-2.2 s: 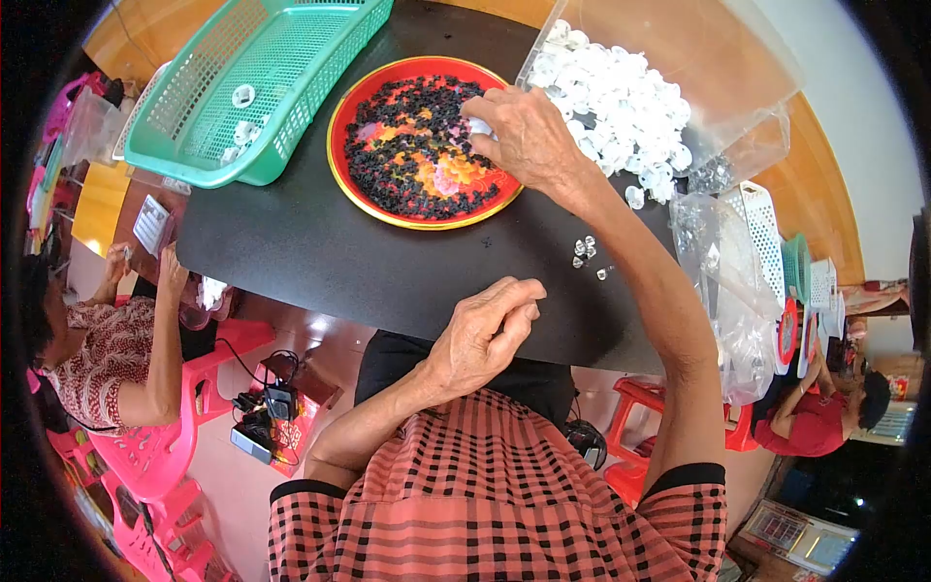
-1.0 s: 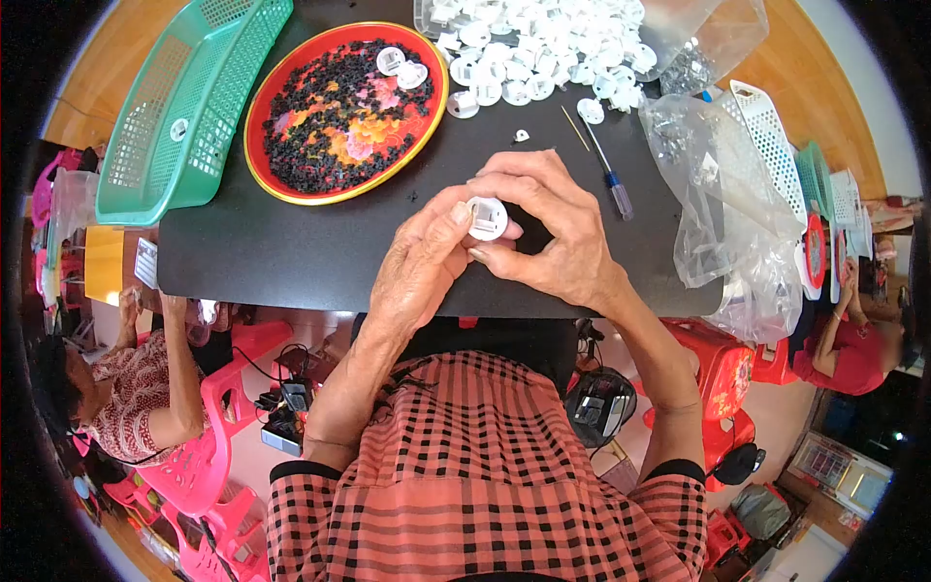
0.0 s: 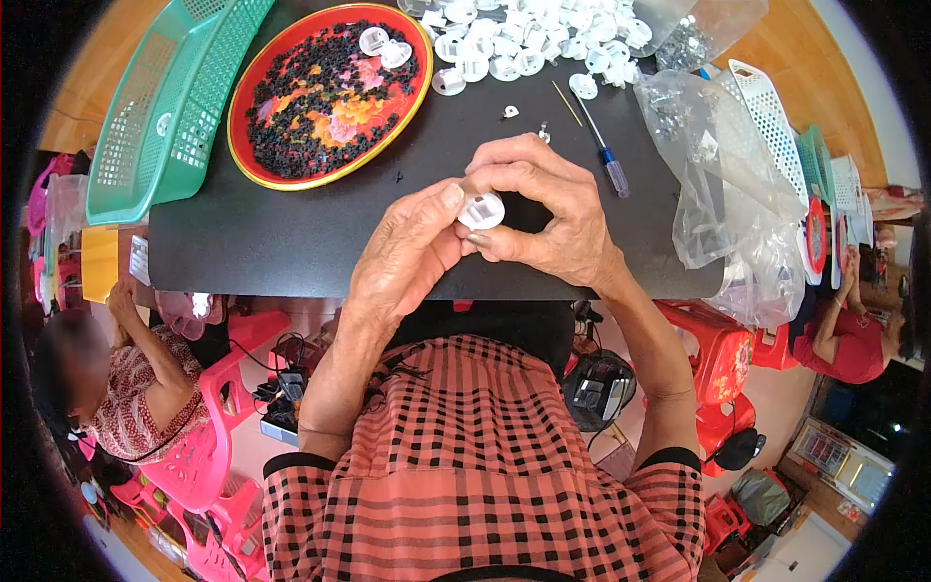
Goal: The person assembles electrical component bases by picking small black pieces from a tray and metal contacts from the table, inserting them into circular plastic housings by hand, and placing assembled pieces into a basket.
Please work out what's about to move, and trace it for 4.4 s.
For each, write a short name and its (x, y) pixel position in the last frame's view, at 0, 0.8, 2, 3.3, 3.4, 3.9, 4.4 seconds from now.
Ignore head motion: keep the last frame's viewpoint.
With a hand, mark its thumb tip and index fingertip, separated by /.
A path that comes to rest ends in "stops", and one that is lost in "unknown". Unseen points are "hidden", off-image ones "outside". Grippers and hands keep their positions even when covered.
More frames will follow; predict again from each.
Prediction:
white round plastic housing: (482, 211) (480, 231) (442, 224) (432, 216) (434, 216) stops
small metal contact: (511, 112) (511, 112) (511, 112) (459, 168) (465, 158) (555, 88) (540, 135)
left hand: (446, 183)/(490, 193) (456, 216)/(484, 200) (404, 218)/(446, 201) (394, 210)/(438, 195) (395, 209)/(439, 194) stops
right hand: (480, 239)/(478, 189) (481, 256)/(464, 200) (560, 124)/(548, 104) (476, 161)/(468, 168) (480, 152)/(474, 158) (567, 99)/(563, 100) (553, 140)/(546, 128)

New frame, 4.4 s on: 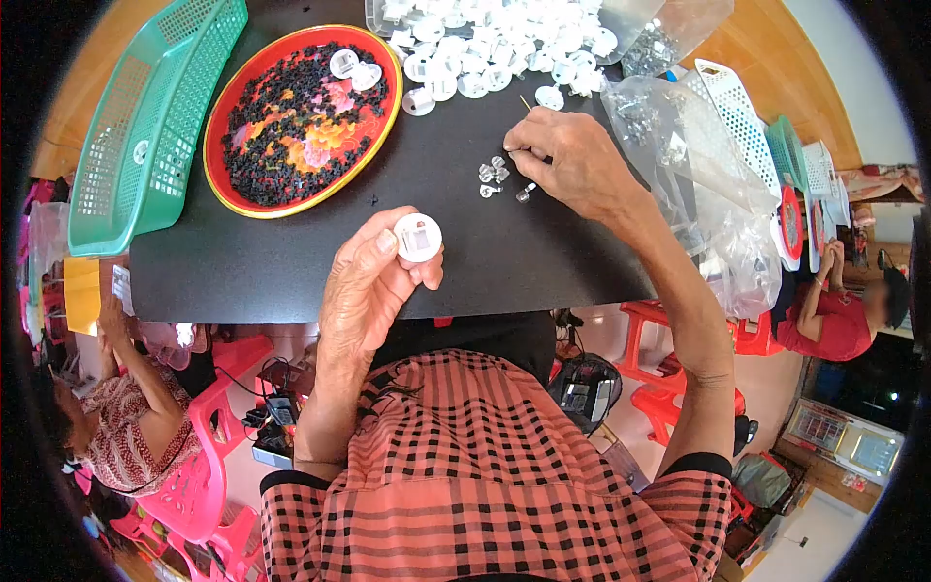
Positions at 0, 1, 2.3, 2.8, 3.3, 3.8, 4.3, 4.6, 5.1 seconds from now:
small metal contact: (509, 150) (400, 245) (412, 243) (418, 242) (415, 240) hidden hidden hidden hidden
left hand: (379, 233)/(419, 214) (380, 228)/(419, 213) (385, 232)/(421, 214) (400, 241)/(424, 219) (389, 231)/(424, 216) (374, 222)/(421, 214) (377, 225)/(423, 215) (380, 226)/(425, 216) (385, 228)/(431, 224)
right hand: (523, 154)/(516, 143) (430, 244)/(409, 238) (443, 243)/(426, 230) (442, 241)/(436, 234) (444, 249)/(434, 234) (425, 259)/(410, 238) (438, 241)/(416, 225) (440, 243)/(417, 229) (441, 246)/(421, 233)

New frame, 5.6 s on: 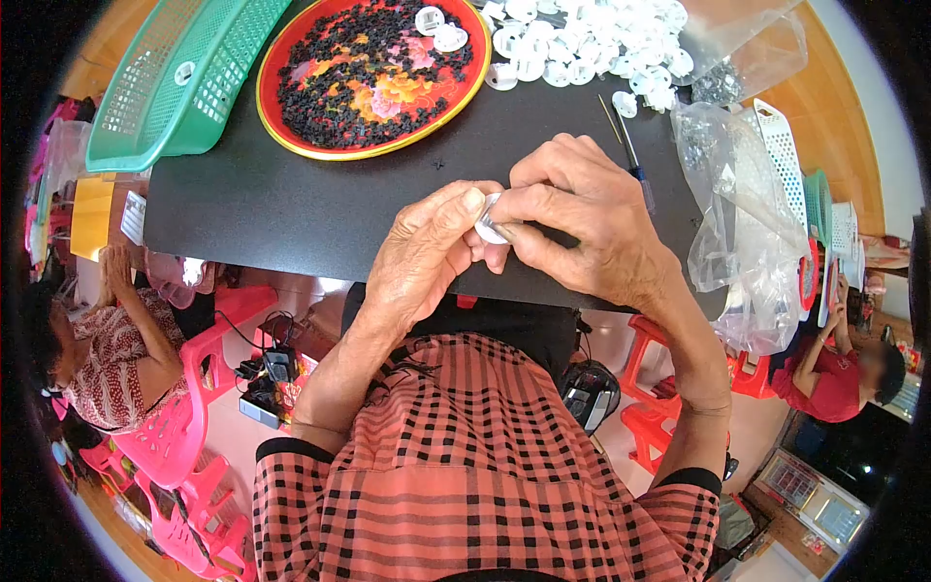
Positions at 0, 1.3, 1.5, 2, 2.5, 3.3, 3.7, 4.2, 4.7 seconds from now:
white round plastic housing: (493, 218) (500, 220) (494, 214) (504, 223) (505, 222) (498, 225) (500, 229) (503, 236) (506, 235)
left hand: (466, 190)/(507, 197) (467, 192)/(504, 198) (458, 188)/(499, 189) (476, 205)/(506, 195) (485, 209)/(507, 196) (471, 215)/(503, 201) (480, 222)/(507, 216) (487, 231)/(511, 226) (489, 234)/(514, 224)
right hand: (513, 227)/(513, 209) (532, 202)/(521, 193) (525, 196)/(517, 186) (518, 214)/(509, 195) (522, 210)/(516, 194) (470, 91)/(458, 79) (395, 70)/(390, 58) (401, 70)/(394, 63) (394, 85)/(392, 76)

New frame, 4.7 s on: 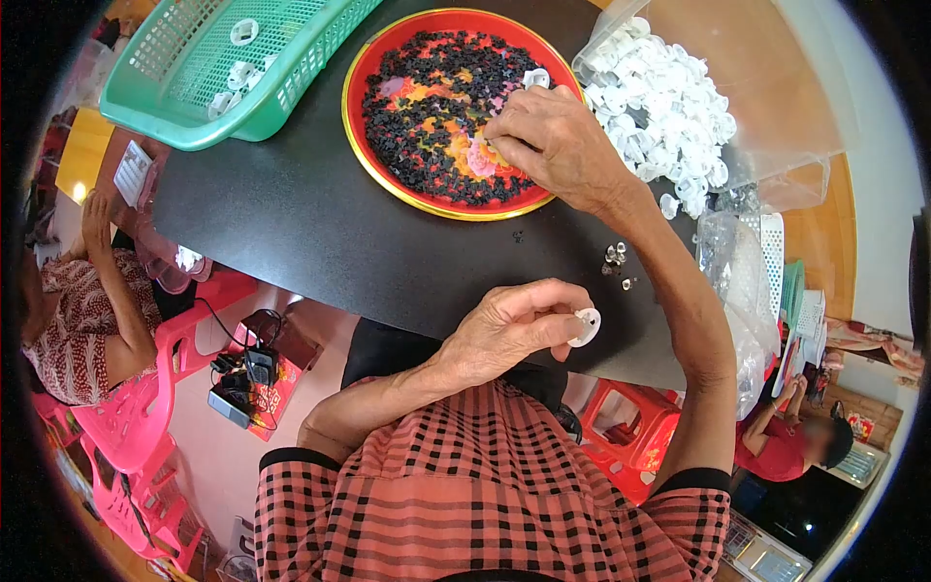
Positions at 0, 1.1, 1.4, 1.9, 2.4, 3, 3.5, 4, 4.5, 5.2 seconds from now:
right hand: (502, 147)/(501, 135) (525, 135)/(519, 122) (507, 145)/(511, 136) (501, 149)/(495, 139) (492, 141)/(495, 137) (504, 151)/(496, 138) (507, 154)/(500, 141) (501, 150)/(510, 144) (510, 158)/(497, 149) (533, 143)/(526, 134)

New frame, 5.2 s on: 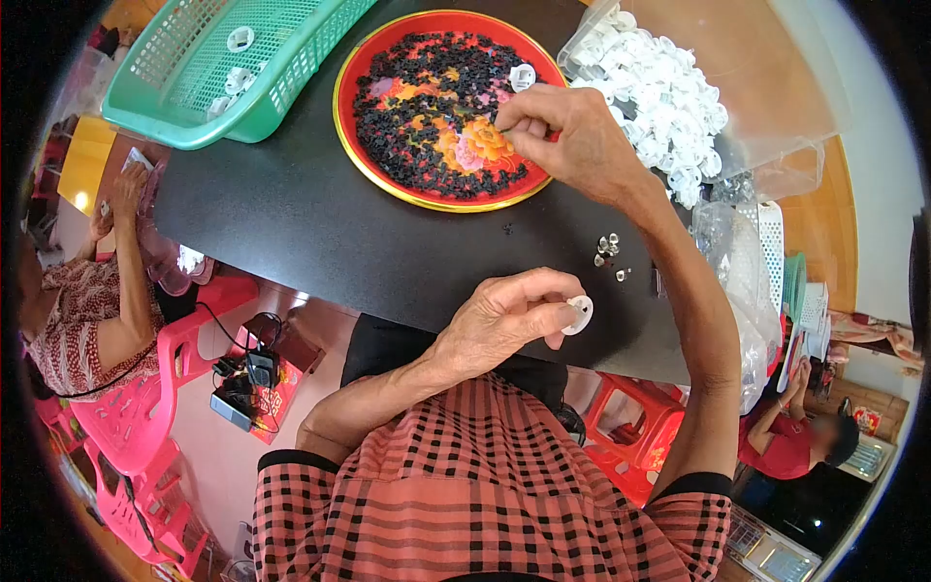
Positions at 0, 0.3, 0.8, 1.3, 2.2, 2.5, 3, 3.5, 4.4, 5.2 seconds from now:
white round plastic housing: (577, 314) (577, 313) (577, 316) (574, 308) (566, 279) (583, 283) (545, 304) (550, 294) stops
small black piece: hidden hidden hidden (515, 155) (582, 228) (591, 232) (607, 209) (568, 146) hidden hidden
left hand: (572, 309)/(583, 302) (569, 313)/(582, 301) (568, 313)/(581, 302) (564, 301)/(579, 293) (554, 270)/(568, 256) (572, 269)/(584, 259) (530, 293)/(547, 280) (536, 286)/(553, 271) (542, 292)/(555, 285) (543, 293)/(554, 287)
right hand: (518, 134)/(510, 126) (508, 117)/(507, 112) (485, 116)/(486, 109) (525, 157)/(512, 148) (592, 238)/(585, 231) (599, 240)/(595, 236) (611, 221)/(608, 214) (583, 155)/(583, 143) (556, 153)/(542, 151) (554, 196)/(532, 175)

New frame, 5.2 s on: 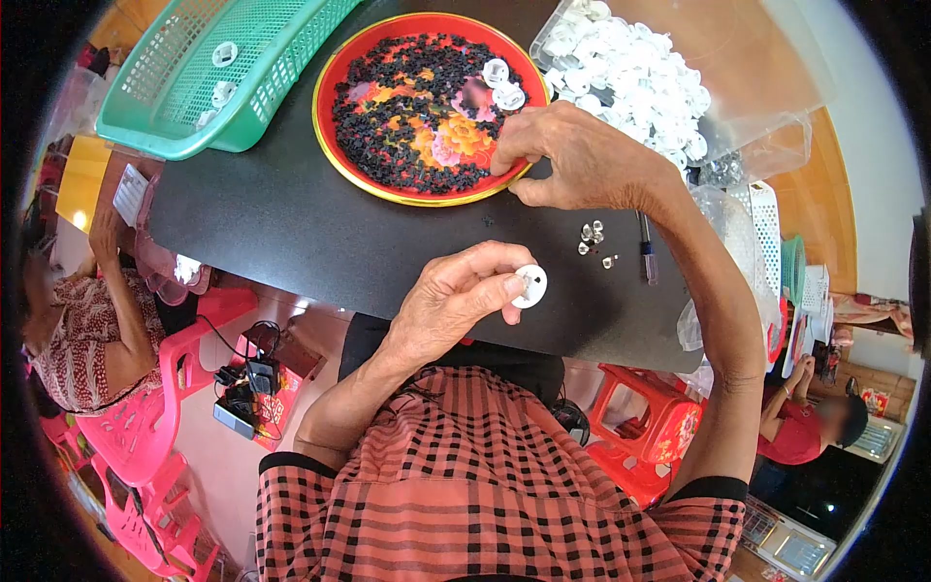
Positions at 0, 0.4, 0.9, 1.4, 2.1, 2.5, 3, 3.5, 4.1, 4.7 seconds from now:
white round plastic housing: (529, 285) (528, 285) (530, 283) (530, 285) hidden hidden (529, 279) (529, 275) (519, 279) (517, 267)
small black piece: hidden hidden hidden hidden hidden hidden (475, 206) (505, 187) (537, 230) (536, 229)
right hand: (529, 185)/(507, 166) (525, 181)/(501, 145) (530, 190)/(511, 162) (508, 201)/(504, 178) (499, 205)/(501, 195) (494, 217)/(495, 203) (497, 212)/(496, 204) (524, 200)/(519, 193) (553, 237)/(549, 229) (550, 242)/(557, 235)

